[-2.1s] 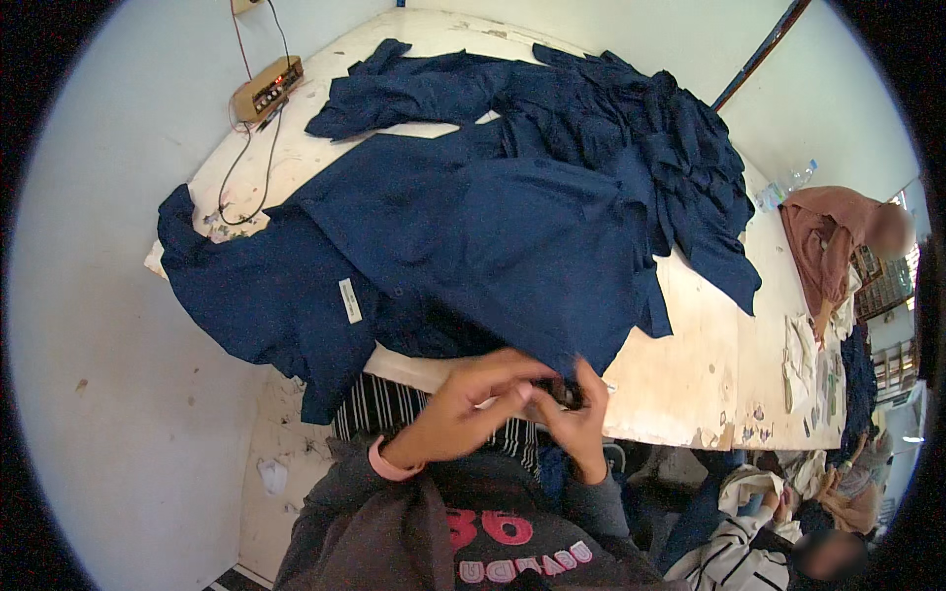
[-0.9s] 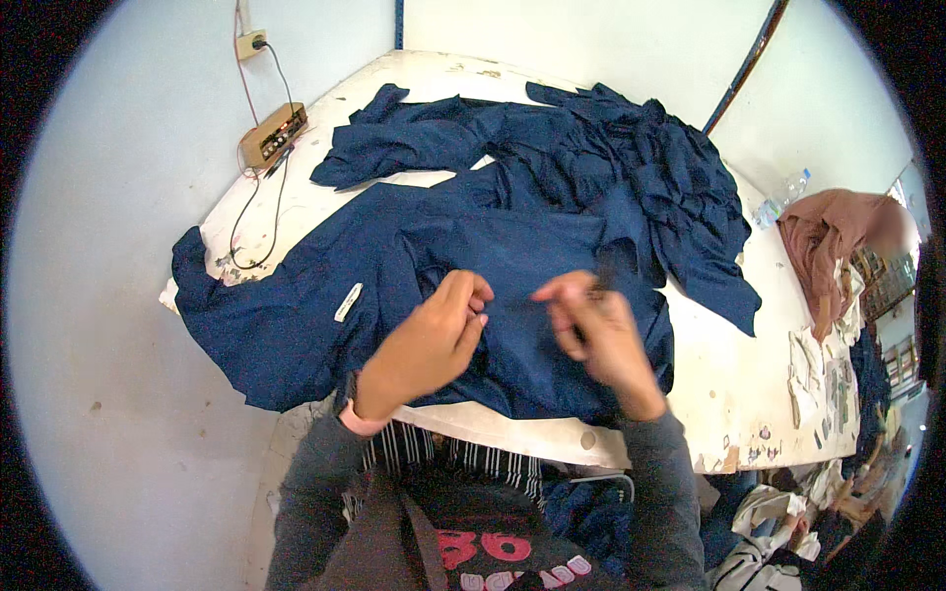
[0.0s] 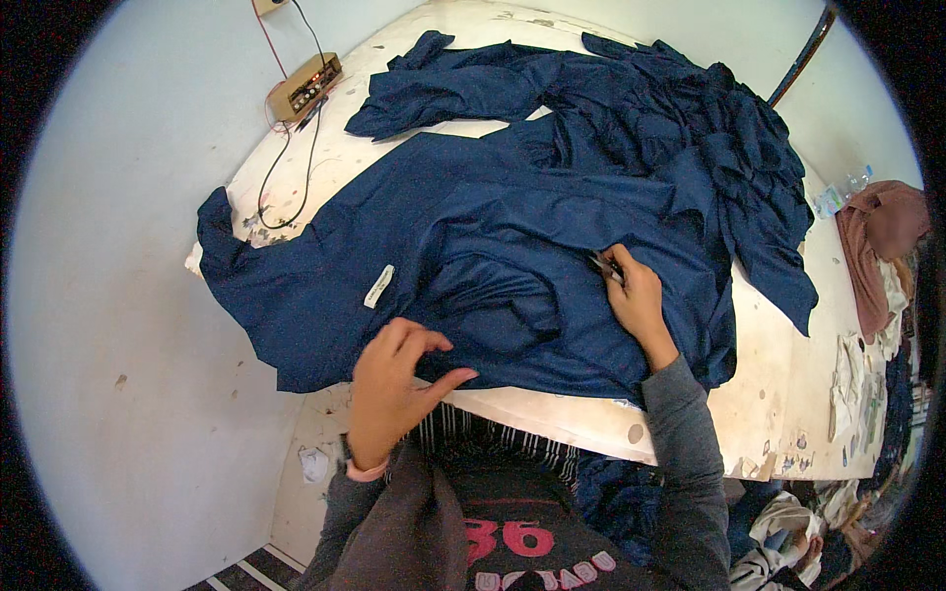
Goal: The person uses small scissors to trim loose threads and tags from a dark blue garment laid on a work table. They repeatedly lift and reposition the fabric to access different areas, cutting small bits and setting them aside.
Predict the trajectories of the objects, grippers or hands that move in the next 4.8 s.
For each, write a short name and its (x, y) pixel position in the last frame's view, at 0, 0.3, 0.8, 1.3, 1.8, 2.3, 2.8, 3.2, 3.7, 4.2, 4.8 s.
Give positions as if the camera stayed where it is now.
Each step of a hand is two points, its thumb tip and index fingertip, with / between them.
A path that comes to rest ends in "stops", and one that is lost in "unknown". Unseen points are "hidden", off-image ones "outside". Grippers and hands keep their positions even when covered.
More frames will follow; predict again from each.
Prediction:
dark blue shirt with white tag: (480, 273) (479, 270) (501, 271) (502, 273) (498, 277) (492, 276) (507, 274) (508, 273) (493, 275) (545, 348) (577, 329)
small black thread snips: (608, 267) (604, 267) (596, 268) (595, 267) (553, 374) (562, 368) (599, 375) (579, 373) (590, 381) hidden hidden
left hand: (464, 373)/(441, 343) (393, 332)/(390, 328) (546, 364)/(537, 346) (509, 357)/(500, 349) (497, 344)/(492, 345) (488, 330)/(475, 312) (532, 353)/(518, 295) (531, 355)/(518, 297) (546, 378)/(535, 314) (250, 284)/(220, 260) (409, 265)/(405, 247)
right hand: (608, 272)/(605, 258) (605, 272)/(603, 257) (601, 271)/(598, 258) (598, 270)/(596, 257) (536, 377)/(570, 375) (545, 368)/(572, 366) (580, 372)/(595, 358) (569, 379)/(579, 353) (601, 370)/(600, 349) unknown

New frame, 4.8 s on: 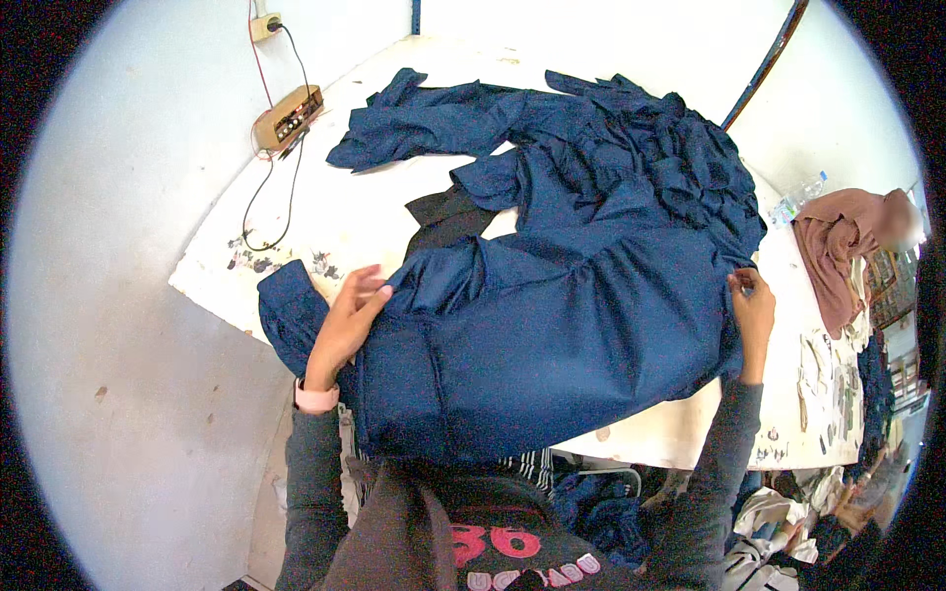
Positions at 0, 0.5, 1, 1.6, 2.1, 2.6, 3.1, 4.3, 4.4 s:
dark blue shirt with white tag: (540, 340) (557, 322) (542, 343) (541, 339) (549, 329) (551, 327) (549, 335) (543, 339) (543, 340)
small black thread snips: hidden (484, 346) (553, 341) (602, 400) (524, 367) (548, 387) (599, 404) (560, 417) (550, 402)
left hand: (387, 287)/(382, 272) (458, 376)/(447, 346) (465, 390)/(431, 354) (462, 373)/(444, 324) (467, 383)/(447, 323) (488, 392)/(444, 338) stops
right hand: (732, 277)/(739, 274) (461, 356)/(455, 328) (514, 353)/(519, 336) (542, 401)/(554, 395) (528, 378)/(534, 350) (515, 394)/(538, 358) (544, 390)/(550, 381) (525, 439)/(536, 399) (536, 415)/(546, 380)

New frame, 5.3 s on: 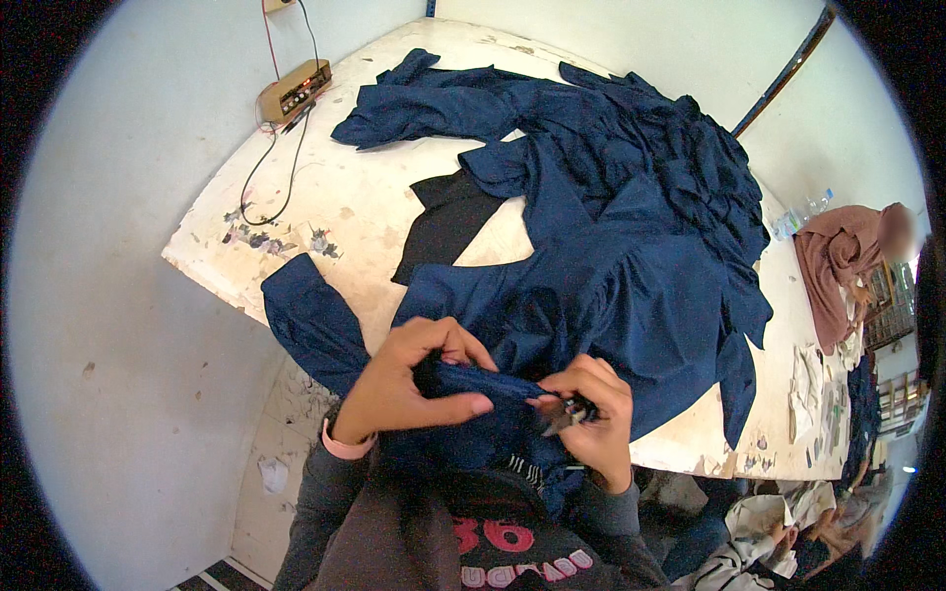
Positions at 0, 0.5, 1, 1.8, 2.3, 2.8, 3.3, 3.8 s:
dark blue shirt with white tag: (554, 332) (561, 326) (556, 328) (563, 331) (556, 350) (564, 349) (566, 361) (558, 368)
small black thread snips: (571, 414) (538, 419) (566, 362) (533, 391) (496, 467) (501, 478) (566, 345) (551, 344)
left hand: (490, 409)/(454, 368) (486, 398)/(469, 387) (495, 384)/(520, 354) (497, 398)/(517, 337) (336, 299)/(337, 292) (452, 322)/(429, 319) (443, 398)/(422, 388) (447, 403)/(426, 392)
right hand: (540, 407)/(542, 386) (505, 410)/(507, 364) (535, 359)/(559, 336) (504, 400)/(525, 387) (505, 474)/(495, 459) (495, 494)/(497, 471) (550, 341)/(568, 339) (534, 332)/(548, 335)

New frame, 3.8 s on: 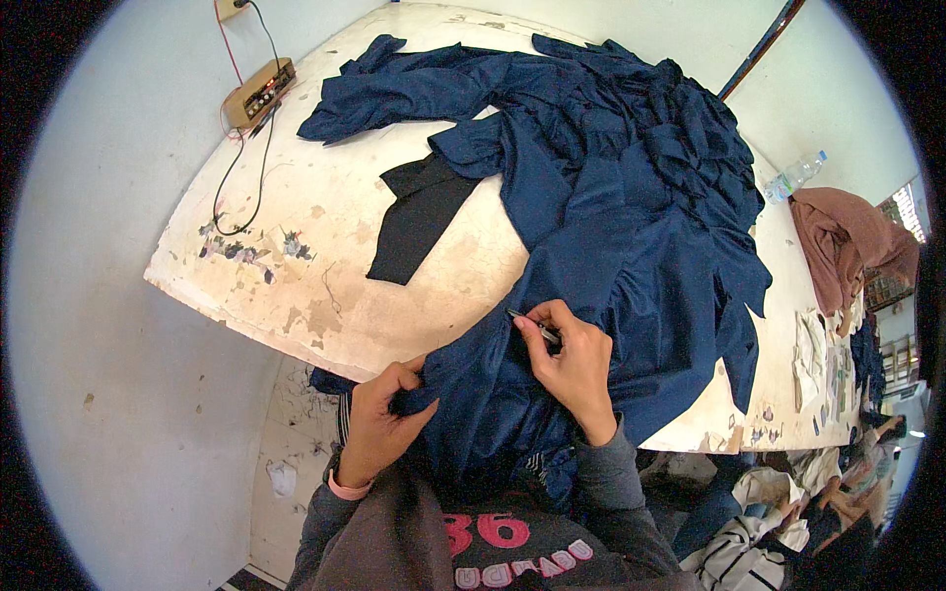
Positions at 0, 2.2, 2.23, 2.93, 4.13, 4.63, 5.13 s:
dark blue shirt with white tag: (547, 355) (560, 346) (560, 346) (539, 364) (521, 377) (535, 357) (535, 334)
small black thread snips: (538, 329) (506, 387) (510, 384) (487, 316) (556, 426) (745, 259) (755, 232)
left hand: (434, 400)/(410, 391) (420, 417)/(424, 411) (418, 418)/(423, 410) (433, 383)/(415, 361) (406, 364)/(413, 340) (262, 386)/(267, 361) (234, 345)/(233, 343)
right hand: (518, 319)/(535, 320) (482, 396)/(505, 365) (482, 391)/(505, 359) (477, 329)/(478, 312) (530, 401)/(523, 387) (708, 222)/(724, 233) (736, 207)/(743, 220)

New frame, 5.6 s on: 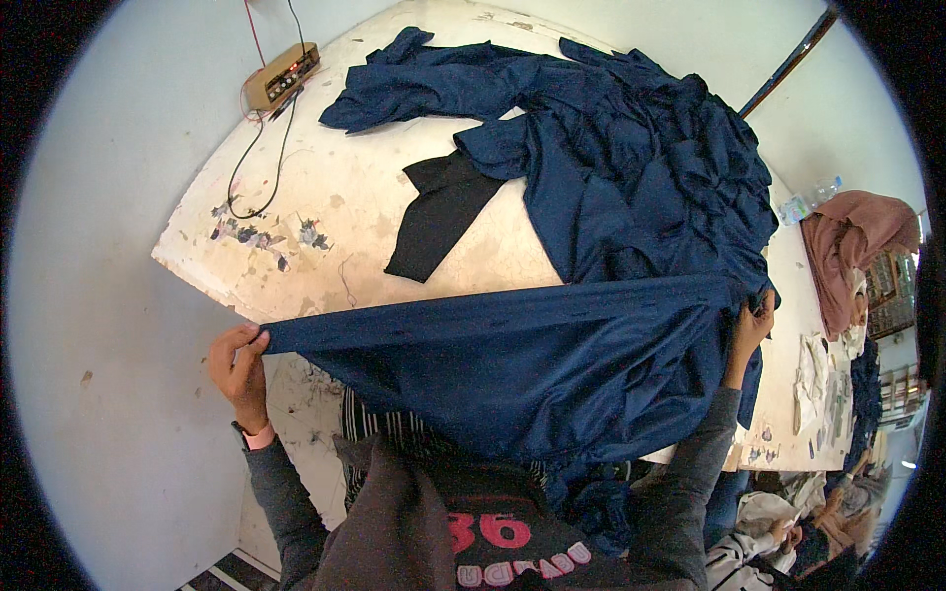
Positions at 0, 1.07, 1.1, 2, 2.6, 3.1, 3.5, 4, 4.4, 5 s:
dark blue shirt with white tag: (547, 362) (610, 361) (610, 360) (614, 363) (616, 359) (615, 358) (614, 358) (612, 359) (573, 377) (596, 262)
small black thread snips: hidden (503, 383) (500, 381) (547, 369) (540, 383) (523, 377) (513, 389) (511, 382) (574, 344) (648, 296)
left hand: (255, 335)/(257, 341) (459, 374)/(417, 308) (460, 377)/(417, 309) (422, 358)/(403, 349) (432, 369)/(423, 355) (422, 368)/(412, 348) (424, 370)/(413, 350) (419, 368)/(411, 350) (315, 370)/(313, 355) (205, 311)/(219, 278)
right hand: (747, 294)/(751, 292) (480, 388)/(492, 359) (481, 387)/(491, 359) (516, 368)/(532, 341) (501, 374)/(508, 363) (505, 384)/(519, 362) (497, 391)/(505, 372) (504, 381)/(513, 364) (696, 348)/(725, 345) (818, 142)/(831, 146)

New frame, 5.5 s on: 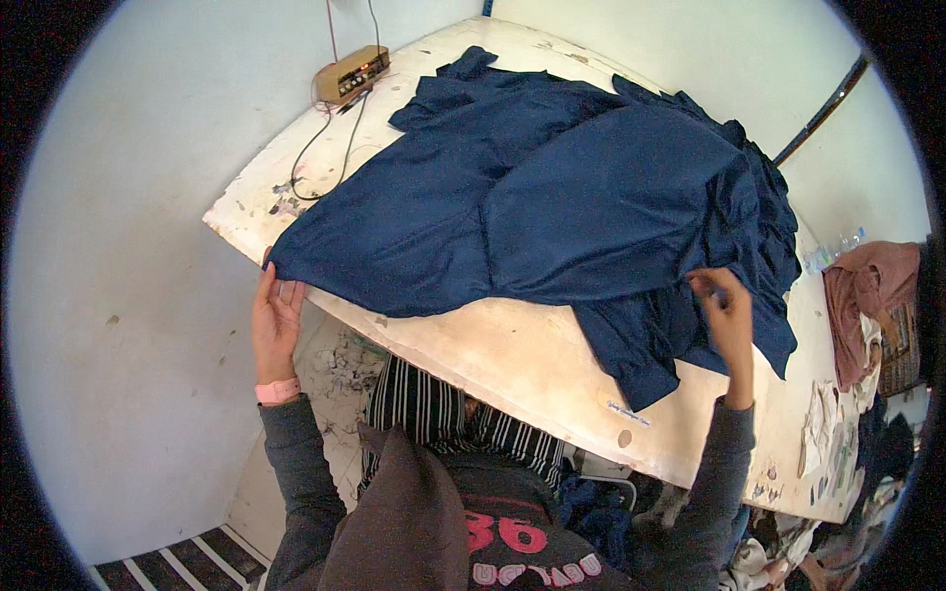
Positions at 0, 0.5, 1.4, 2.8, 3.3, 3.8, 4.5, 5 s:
dark blue shirt with white tag: (532, 207) (535, 208) (528, 241) (529, 249) (529, 249) (529, 249) (550, 210) (532, 222)
small black thread snips: (715, 295) (586, 322) (556, 403) (528, 373) (535, 375) (528, 377) (579, 384) (661, 334)
left hand: (266, 267)/(274, 252) (303, 280)/(269, 267) (475, 338)/(486, 340) (492, 365)/(500, 362) (495, 370)/(503, 367) (493, 375)/(500, 366) (292, 279)/(304, 265) (326, 276)/(320, 250)
right hand: (697, 283)/(693, 276) (585, 325)/(576, 297) (549, 405)/(543, 370) (515, 377)/(528, 363) (516, 374)/(531, 361) (511, 377)/(523, 363) (545, 379)/(568, 356) (662, 338)/(662, 312)

